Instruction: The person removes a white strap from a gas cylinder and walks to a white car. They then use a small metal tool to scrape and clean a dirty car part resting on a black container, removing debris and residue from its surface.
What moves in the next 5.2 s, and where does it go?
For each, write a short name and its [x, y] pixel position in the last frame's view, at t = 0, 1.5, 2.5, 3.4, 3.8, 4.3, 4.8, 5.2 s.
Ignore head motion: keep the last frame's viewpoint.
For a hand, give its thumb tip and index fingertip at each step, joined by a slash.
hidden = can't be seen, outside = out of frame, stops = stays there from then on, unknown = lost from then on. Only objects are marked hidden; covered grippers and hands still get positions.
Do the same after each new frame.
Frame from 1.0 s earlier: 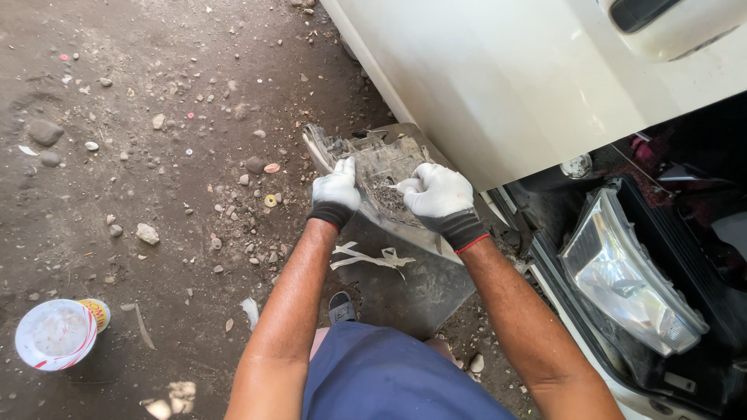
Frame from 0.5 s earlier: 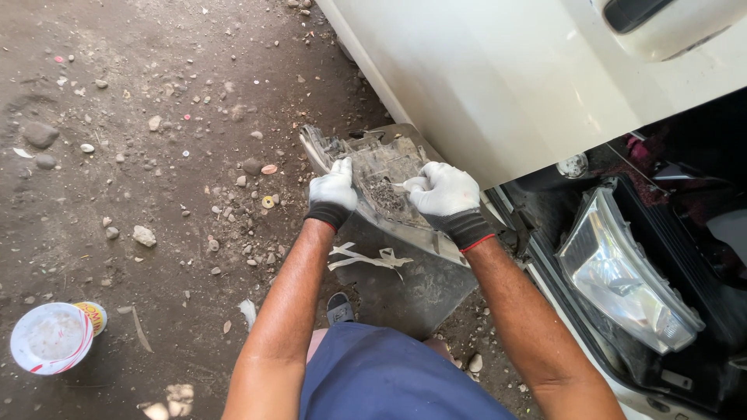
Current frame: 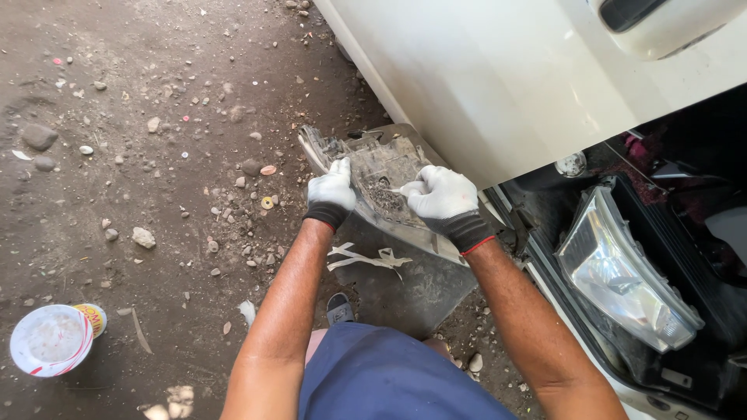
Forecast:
small white-handled metal scraper: [405, 190] [408, 204] [411, 206] [418, 207] [420, 206] [415, 204] stops
right hand: [408, 187]/[420, 189] [409, 199]/[420, 202] [412, 201]/[423, 204] [421, 203]/[431, 208] [424, 201]/[432, 204] [418, 200]/[428, 204] [410, 200]/[420, 201] [418, 196]/[424, 202]

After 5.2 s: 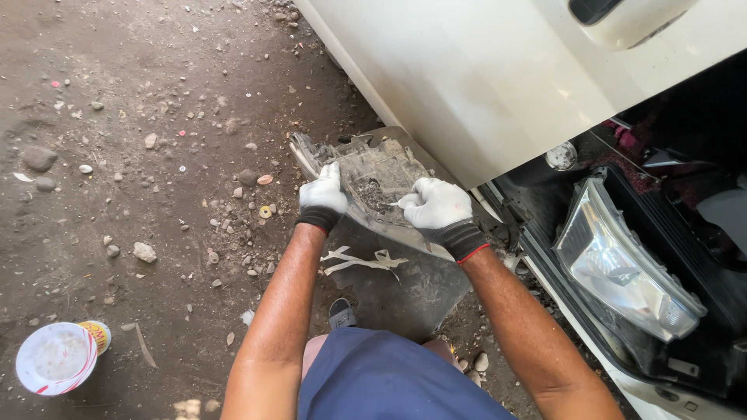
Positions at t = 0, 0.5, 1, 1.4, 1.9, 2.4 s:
small white-handled metal scraper: [404, 203] [404, 193] [403, 193] [414, 205] [420, 209] [464, 288]
dirty headlight housing: [377, 190] [377, 191] [378, 192] [376, 192] [380, 190] [392, 187]
left hand: [336, 192]/[333, 162] [336, 192]/[333, 162] [336, 193]/[333, 162] [336, 191]/[333, 162] [337, 189]/[334, 159] [329, 180]/[318, 158]
right hand: [408, 197]/[415, 203] [405, 190]/[417, 194] [406, 190]/[417, 193] [415, 202]/[427, 203] [422, 208]/[434, 210] [464, 307]/[458, 293]

